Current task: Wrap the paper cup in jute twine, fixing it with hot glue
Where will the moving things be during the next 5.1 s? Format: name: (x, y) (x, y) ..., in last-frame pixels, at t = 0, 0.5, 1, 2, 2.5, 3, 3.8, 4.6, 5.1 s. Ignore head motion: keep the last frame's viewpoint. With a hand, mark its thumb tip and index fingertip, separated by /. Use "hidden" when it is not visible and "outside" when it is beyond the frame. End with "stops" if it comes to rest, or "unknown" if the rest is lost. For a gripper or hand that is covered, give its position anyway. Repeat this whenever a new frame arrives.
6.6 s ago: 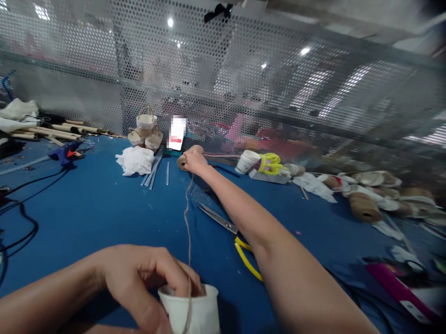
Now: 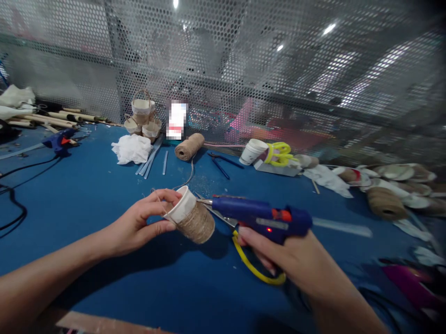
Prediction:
twine-wrapped paper cup: (192, 216) (189, 212) (192, 221) (194, 234) (195, 238) (196, 239) (198, 239) (196, 236) (193, 229)
blue hot glue gun: (263, 218) (233, 186) (235, 193) stops
left hand: (174, 223)/(176, 227) (175, 219)/(175, 222) (177, 226)/(178, 230) (183, 234)/(181, 234) (182, 238)/(180, 241) (183, 239)/(180, 244) (180, 242)/(181, 247) (180, 241)/(180, 245) (181, 235)/(183, 235)
right hand: (240, 229)/(240, 242) (230, 184)/(236, 199) (198, 189)/(202, 192) (202, 199)/(204, 199) (203, 199)/(204, 200) (204, 202)/(204, 205) (207, 202)/(210, 212) (202, 204)/(203, 213) (200, 200)/(202, 211)

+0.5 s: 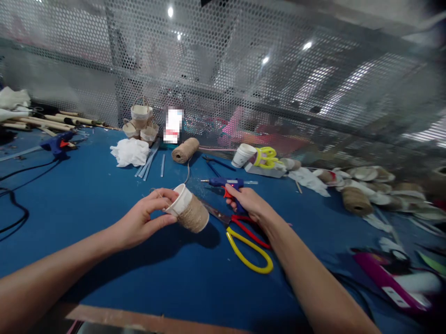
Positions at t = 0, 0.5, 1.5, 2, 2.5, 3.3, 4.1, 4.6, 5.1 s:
twine-wrapped paper cup: (189, 210) (191, 218) (194, 229) (195, 232) (196, 233) (198, 233) (196, 230) (193, 224) (189, 225)
left hand: (176, 216)/(176, 219) (178, 223)/(179, 226) (185, 228)/(182, 229) (184, 232)/(181, 236) (185, 233)/(182, 238) (183, 235)/(183, 240) (182, 234)/(182, 238) (183, 230)/(184, 229) (182, 224)/(184, 228)
right hand: (224, 184)/(229, 198) (197, 188)/(200, 191) (201, 197)/(202, 197) (202, 197)/(203, 198) (203, 200)/(203, 203) (205, 200)/(208, 209) (201, 202)/(202, 211) (199, 199)/(200, 209) (196, 202)/(196, 209)

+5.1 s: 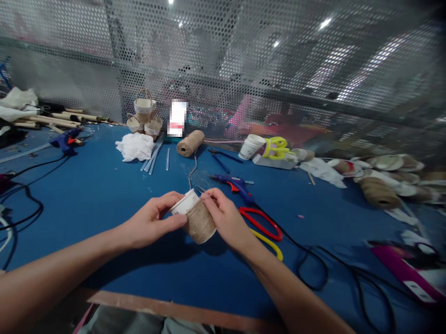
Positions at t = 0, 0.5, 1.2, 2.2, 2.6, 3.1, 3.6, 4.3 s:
twine-wrapped paper cup: (195, 217) (194, 218) (192, 220) (200, 214) (197, 215) (198, 218) (198, 222) (202, 211)
left hand: (189, 216)/(190, 220) (187, 218)/(189, 223) (195, 236)/(193, 229) (203, 222)/(197, 216) (197, 220)/(191, 220) (196, 226)/(191, 220) (200, 228)/(195, 219) (195, 217)/(192, 211)
right hand: (202, 194)/(202, 202) (202, 194)/(202, 203) (201, 197)/(200, 204) (207, 190)/(206, 198) (204, 194)/(204, 201) (207, 188)/(210, 195) (172, 159)/(174, 169) unknown

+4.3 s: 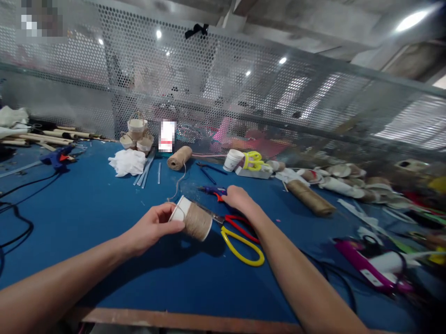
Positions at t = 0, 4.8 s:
left hand: (186, 225)/(184, 220) (181, 227)/(180, 231)

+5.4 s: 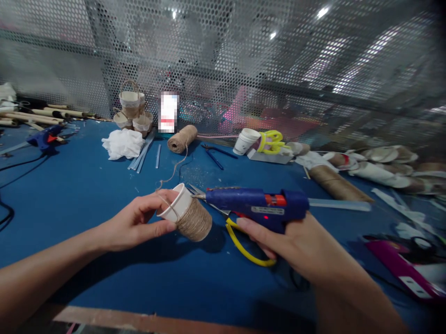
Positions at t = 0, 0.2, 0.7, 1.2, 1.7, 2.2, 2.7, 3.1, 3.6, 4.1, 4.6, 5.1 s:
twine-wrapped paper cup: (189, 214) (189, 214) (188, 213) (188, 214) (187, 213) (186, 217) (186, 220) (187, 218) (189, 225) (190, 227) stops
blue hot glue gun: (259, 206) (262, 209) (261, 215) (259, 206) (238, 167) (225, 179) stops
left hand: (175, 224)/(173, 229) (176, 224)/(173, 230) (176, 223)/(174, 228) (176, 224)/(173, 228) (175, 224)/(174, 227) (177, 226)/(172, 230) (178, 226)/(181, 221) (180, 222)/(173, 219) (181, 229)/(173, 229) (179, 232)/(170, 232) (177, 233)/(168, 235) (176, 234)/(168, 236)
right hand: (234, 219)/(272, 249) (235, 221)/(271, 254) (236, 226)/(268, 256) (236, 220)/(264, 245) (233, 172)/(238, 182) (206, 168)/(211, 169) (171, 196)/(176, 202) (202, 182)/(205, 184) (201, 186)/(203, 186) (201, 190)/(203, 192) (199, 193)/(201, 197) (197, 196)/(198, 198)

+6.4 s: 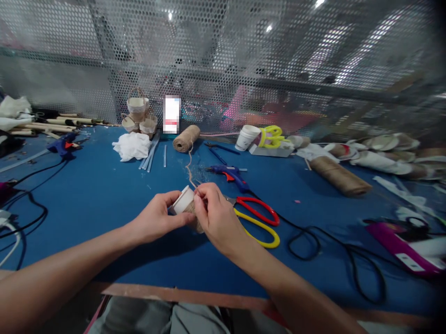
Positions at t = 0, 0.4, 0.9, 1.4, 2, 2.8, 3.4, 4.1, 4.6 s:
twine-wrapped paper cup: (189, 210) (191, 211) (192, 210) (189, 213) (195, 211) (210, 230) (183, 181) (194, 230) (193, 234)
left hand: (195, 216)/(190, 212) (194, 217)/(190, 215) (194, 217)/(191, 213) (192, 209)/(186, 212) (193, 212)/(189, 212) (204, 230)/(205, 231) (162, 189)/(168, 188) (167, 252)/(181, 263) (167, 255)/(192, 257)
right hand: (199, 196)/(196, 198) (199, 196)/(198, 199) (199, 197)/(197, 196) (196, 201)/(196, 203) (201, 195)/(195, 194) (163, 169)/(165, 181) (181, 143)/(184, 137) (187, 136)/(190, 131) (184, 153)/(186, 151)

